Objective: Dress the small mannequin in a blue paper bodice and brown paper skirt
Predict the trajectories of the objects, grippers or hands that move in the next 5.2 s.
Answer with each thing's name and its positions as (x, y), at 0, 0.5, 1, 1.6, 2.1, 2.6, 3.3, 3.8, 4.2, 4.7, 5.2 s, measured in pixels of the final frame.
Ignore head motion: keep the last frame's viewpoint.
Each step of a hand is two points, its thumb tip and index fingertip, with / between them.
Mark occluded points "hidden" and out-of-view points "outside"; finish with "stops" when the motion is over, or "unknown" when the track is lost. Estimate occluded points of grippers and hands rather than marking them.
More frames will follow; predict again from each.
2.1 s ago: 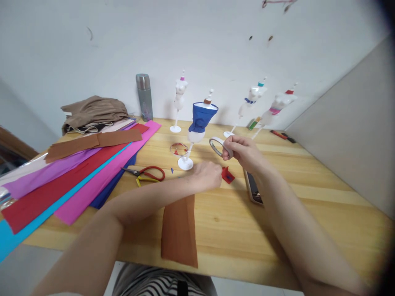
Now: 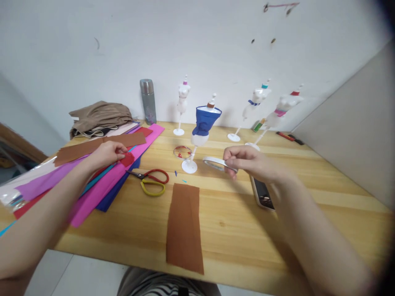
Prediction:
roll of white tape: (217, 164) (201, 169) (202, 160) (200, 163) (198, 162) (199, 158) (201, 157) (189, 155) (182, 156) (173, 145) (175, 146)
short brown paper rectangle: (185, 226) (185, 226) (185, 226) (185, 226) (185, 226) (185, 226) (185, 226) (185, 226) (187, 229) (193, 203) (201, 192)
left hand: (125, 157)/(126, 154) (178, 161)/(181, 162) (190, 161)/(191, 166) (193, 160)/(190, 168) (192, 161)/(189, 165) (193, 159)/(190, 161) (190, 159)/(188, 162) (177, 156)/(174, 158) (170, 149)/(169, 155) (165, 138)/(164, 144) (166, 139)/(165, 143)
right hand: (223, 163)/(230, 168) (205, 172)/(213, 174) (202, 164)/(215, 168) (200, 167)/(213, 172) (198, 165)/(210, 168) (202, 153)/(203, 160) (210, 145)/(203, 157) (206, 206)/(210, 210) (200, 191)/(198, 190) (196, 176)/(196, 168) (198, 171)/(193, 159)

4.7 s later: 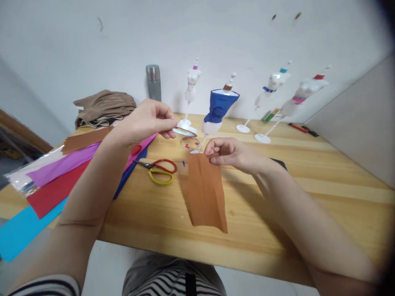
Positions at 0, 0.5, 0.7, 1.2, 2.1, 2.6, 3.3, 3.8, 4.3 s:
roll of white tape: (185, 131) (186, 132) (186, 132) (182, 129) (188, 141) (191, 145) (198, 136) (194, 142) (190, 141)
short brown paper rectangle: (206, 191) (215, 180) (212, 178) (197, 165) (209, 171) (203, 180) (218, 174) (217, 174) (214, 179)
left hand: (176, 123)/(175, 129) (177, 125)/(175, 130) (176, 124)/(175, 130) (175, 121)/(172, 128) (187, 135)/(182, 138) (189, 142)/(186, 144) (193, 142)/(193, 134) (193, 152)/(194, 149) (186, 147)/(183, 142)
right hand: (208, 163)/(208, 156) (211, 158)/(206, 146) (211, 157)/(206, 143) (208, 161)/(207, 153) (210, 148)/(209, 139) (204, 153)/(202, 149) (213, 153)/(207, 142) (213, 155)/(210, 146) (203, 164)/(204, 153)

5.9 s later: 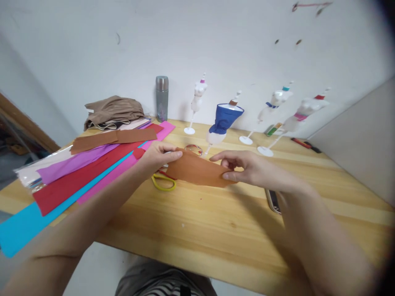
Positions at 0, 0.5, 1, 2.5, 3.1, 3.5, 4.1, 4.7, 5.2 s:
roll of white tape: (163, 168) (166, 165) (165, 165) hidden hidden hidden hidden hidden (158, 158)
short brown paper rectangle: (197, 170) (212, 164) (212, 164) (175, 192) (166, 200) (172, 204) (175, 199) (186, 185) (188, 196)
scissors with red and yellow handles: (162, 179) (162, 179) (162, 179) (162, 179) (181, 189) (190, 191) (197, 185) (195, 176) (193, 168)
left hand: (185, 156)/(181, 161) (182, 152)/(171, 160) (180, 149)/(169, 159) (161, 163)/(159, 168) (161, 168)/(159, 170) (165, 169)/(162, 173) (170, 164)/(170, 167) (178, 157)/(172, 162) (175, 165)/(177, 169)
right hand: (220, 175)/(214, 166) (232, 160)/(238, 161) (235, 153)/(234, 159) (195, 215)/(195, 217) (182, 190)/(184, 186) (202, 193)/(192, 185) (209, 193)/(200, 184) (199, 182)/(194, 169) (197, 180)/(189, 163)

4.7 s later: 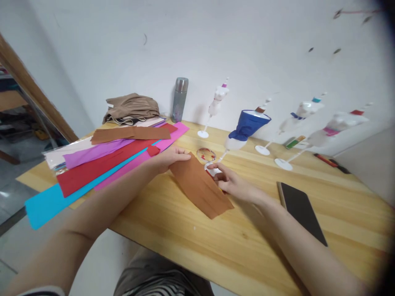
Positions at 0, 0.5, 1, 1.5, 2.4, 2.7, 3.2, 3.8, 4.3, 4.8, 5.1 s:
short brown paper rectangle: (200, 187) (201, 198) (197, 206) (199, 205) (203, 193) (204, 193) (205, 196) (209, 195) (207, 186) stops
scissors with red and yellow handles: (210, 179) (210, 171) (212, 170) (212, 166) (218, 166) (219, 167) (220, 173) (217, 175) (230, 173) (225, 180) (222, 179)
left hand: (195, 158)/(186, 162) (191, 165)/(191, 170) (192, 171)/(189, 174) (191, 170)/(189, 174) (196, 162)/(193, 166) (197, 163)/(192, 166) (198, 165)/(195, 167) (204, 176)/(201, 177) (200, 169)/(198, 168) (201, 167)/(200, 164) (201, 167)/(201, 165)
right hand: (212, 186)/(207, 172) (211, 184)/(202, 166) (216, 178)/(207, 159) (215, 169)/(211, 161) (221, 170)/(216, 160) (224, 171)/(218, 163) (207, 177)/(214, 172) (206, 176)/(213, 172) (216, 175)/(212, 164) (215, 182)/(209, 169) (213, 182)/(207, 167)

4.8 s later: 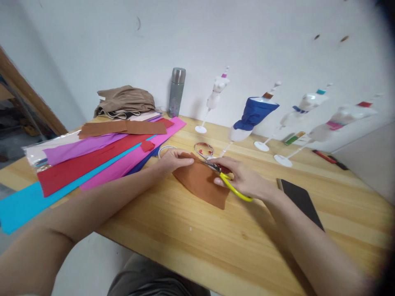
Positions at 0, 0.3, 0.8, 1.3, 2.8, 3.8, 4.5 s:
short brown paper rectangle: (202, 182) (202, 182) (201, 182) (199, 181) (200, 183) (203, 196) (212, 198)
left hand: (198, 162)/(197, 160) (197, 162)/(197, 160) (196, 162)/(199, 161) (196, 162)/(198, 161) (196, 164)/(196, 164) (197, 177)/(198, 176) (200, 168)/(203, 163)
right hand: (213, 179)/(206, 165) (210, 179)/(204, 163) (209, 179)/(203, 161) (208, 179)/(202, 160) (208, 181)/(209, 178) (216, 182)/(215, 181) (203, 181)/(199, 159)

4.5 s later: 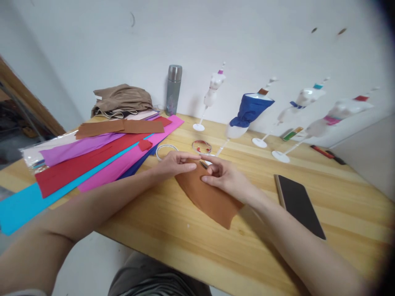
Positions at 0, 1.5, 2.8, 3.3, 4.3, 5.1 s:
roll of white tape: (166, 151) (233, 147) (225, 151) (224, 153) (220, 158) (224, 152)
short brown paper rectangle: (210, 196) (252, 178) (233, 182) (240, 190) (237, 188) (232, 185)
left hand: (197, 167)/(200, 161) (224, 159)/(215, 158) (217, 155)/(219, 157) (219, 155)/(220, 157) (218, 158)/(224, 159) (222, 155)/(222, 158)
right hand: (200, 179)/(197, 158) (252, 176)/(251, 185) (235, 162)/(226, 168) (229, 163)/(236, 171) (235, 159)/(222, 147) (233, 155)/(226, 141)

